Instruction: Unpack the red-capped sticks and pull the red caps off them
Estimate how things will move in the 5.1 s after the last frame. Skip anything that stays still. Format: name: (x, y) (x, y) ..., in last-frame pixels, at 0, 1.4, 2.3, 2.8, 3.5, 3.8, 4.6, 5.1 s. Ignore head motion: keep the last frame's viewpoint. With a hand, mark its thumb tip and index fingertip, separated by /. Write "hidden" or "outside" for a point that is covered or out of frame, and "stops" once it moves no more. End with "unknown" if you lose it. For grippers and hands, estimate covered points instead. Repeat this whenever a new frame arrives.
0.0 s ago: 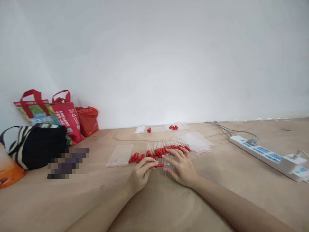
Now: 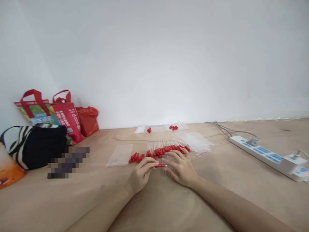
red cap: (159, 166) (150, 162) hidden hidden hidden hidden hidden hidden
clear stick: (168, 166) (171, 157) hidden hidden hidden hidden hidden hidden
red cap: hidden hidden hidden hidden (157, 167) (157, 167) (139, 159) (129, 153)
clear stick: hidden hidden hidden hidden (166, 169) (166, 167) (168, 155) hidden
left hand: (152, 167)/(160, 165) (147, 162)/(151, 159) (141, 154)/(139, 154) (151, 152)/(148, 154) (155, 167)/(156, 167) (156, 169)/(158, 164) (137, 161)/(140, 158) (132, 153)/(131, 152)
right hand: (166, 168)/(162, 161) (176, 158)/(172, 155) (165, 170)/(164, 162) (174, 157)/(172, 160) (166, 170)/(167, 169) (167, 168)/(166, 167) (175, 159)/(170, 157) (169, 161)/(168, 162)

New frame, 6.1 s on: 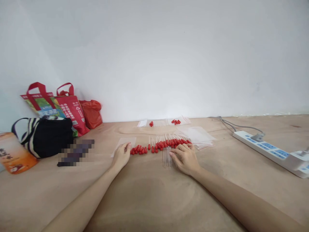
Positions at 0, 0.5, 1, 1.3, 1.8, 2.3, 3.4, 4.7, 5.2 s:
red cap: (149, 147) (152, 152) (155, 159) (157, 162) (157, 165) (127, 141) hidden hidden hidden
clear stick: (149, 140) (155, 148) (164, 159) (166, 163) (166, 164) (170, 147) hidden hidden hidden
red cap: hidden hidden hidden hidden hidden hidden hidden (148, 150) (159, 158)
clear stick: hidden hidden hidden hidden hidden hidden hidden (160, 142) (168, 158)
left hand: (131, 145)/(133, 145) (150, 142)/(146, 146) (157, 162)/(155, 162) (159, 163)/(160, 159) (155, 163)/(157, 166) (128, 142)/(127, 138) (144, 147)/(143, 146) (149, 151)/(149, 152) (157, 159)/(157, 159)
right hand: (172, 153)/(171, 153) (175, 151)/(174, 152) (166, 166)/(164, 155) (167, 162)/(165, 161) (171, 164)/(169, 164) (174, 150)/(171, 150) (170, 178)/(168, 152) (165, 169)/(170, 140) (167, 158)/(165, 155)

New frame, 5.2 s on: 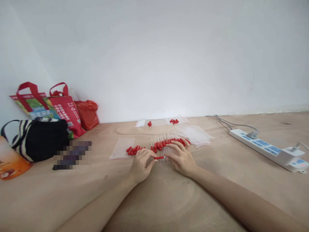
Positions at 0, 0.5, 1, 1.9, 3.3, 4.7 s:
red cap: (159, 158) (159, 160) (160, 162) (128, 143) hidden hidden
red cap: hidden hidden hidden hidden (148, 145) (159, 164)
clear stick: hidden hidden hidden hidden (156, 135) (166, 164)
left hand: (156, 159)/(156, 159) (160, 160)/(159, 161) (158, 161)/(158, 165) (128, 144)/(126, 143) (146, 149)/(147, 148) (157, 164)/(157, 167)
right hand: (167, 158)/(165, 154) (167, 160)/(166, 160) (167, 162)/(167, 163) (163, 153)/(162, 156) (177, 152)/(174, 146) (169, 164)/(169, 164)

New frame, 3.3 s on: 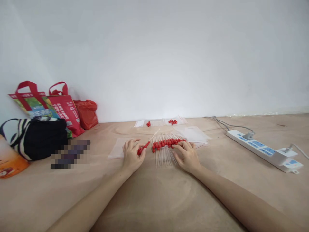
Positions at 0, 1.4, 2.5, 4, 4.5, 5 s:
red cap: (146, 145) (157, 164) (139, 156) (122, 149) hidden hidden
clear stick: (154, 135) (164, 163) (170, 153) hidden hidden hidden
left hand: (145, 149)/(145, 148) (155, 163)/(155, 166) (138, 156)/(141, 156) (126, 147)/(126, 146) (155, 146)/(151, 148) (151, 158)/(150, 158)
right hand: (174, 152)/(172, 146) (166, 164)/(166, 164) (174, 155)/(172, 154) (176, 149)/(175, 153) (176, 149)/(175, 153) (172, 157)/(171, 143)

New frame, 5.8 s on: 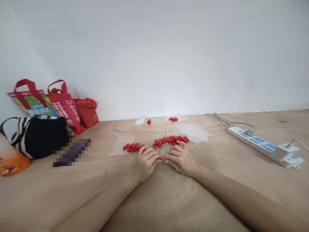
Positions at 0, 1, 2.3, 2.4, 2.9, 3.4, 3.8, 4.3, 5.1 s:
red cap: (160, 159) (126, 141) hidden hidden hidden hidden hidden hidden hidden
clear stick: (165, 159) (172, 144) hidden hidden hidden hidden hidden hidden hidden
red cap: hidden (153, 147) (153, 147) (152, 146) (156, 153) (160, 156) (161, 158) (162, 161) (122, 141)
clear stick: hidden hidden hidden hidden (167, 150) (169, 156) (168, 159) (168, 161) (177, 146)
left hand: (160, 158)/(161, 158) (126, 144)/(128, 139) (156, 148)/(151, 148) (155, 146)/(151, 148) (153, 154)/(152, 154) (159, 157)/(159, 154) (160, 158)/(162, 158) (159, 160)/(161, 162) (124, 142)/(125, 136)
right hand: (166, 160)/(163, 157) (177, 148)/(172, 145) (174, 151)/(174, 149) (175, 149)/(175, 149) (172, 153)/(171, 141) (169, 156)/(167, 154) (169, 159)/(168, 158) (170, 160)/(169, 160) (182, 149)/(177, 147)

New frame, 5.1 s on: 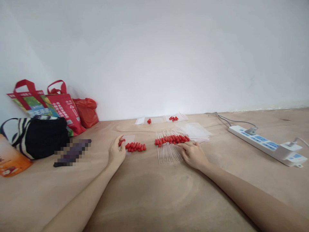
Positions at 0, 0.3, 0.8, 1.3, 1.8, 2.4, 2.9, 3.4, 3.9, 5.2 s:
red cap: hidden hidden hidden (158, 141) (154, 144) (161, 157) (160, 163) (134, 141) (131, 145) hidden
clear stick: hidden hidden hidden hidden (161, 134) (170, 157) (168, 162) (181, 143) hidden hidden
left hand: (124, 142)/(125, 135) (128, 142)/(128, 139) (130, 141)/(132, 138) (159, 142)/(158, 141) (153, 145)/(153, 145) (162, 161)/(164, 154) (157, 160)/(158, 163) (134, 142)/(136, 138) (137, 143)/(135, 141) (158, 156)/(159, 156)
right hand: (183, 148)/(177, 147) (183, 149)/(179, 148) (184, 147)/(179, 145) (184, 148)/(179, 149) (181, 147)/(179, 140) (173, 157)/(170, 156) (175, 160)/(173, 161) (185, 146)/(180, 143) (185, 150)/(180, 148) (172, 158)/(169, 150)

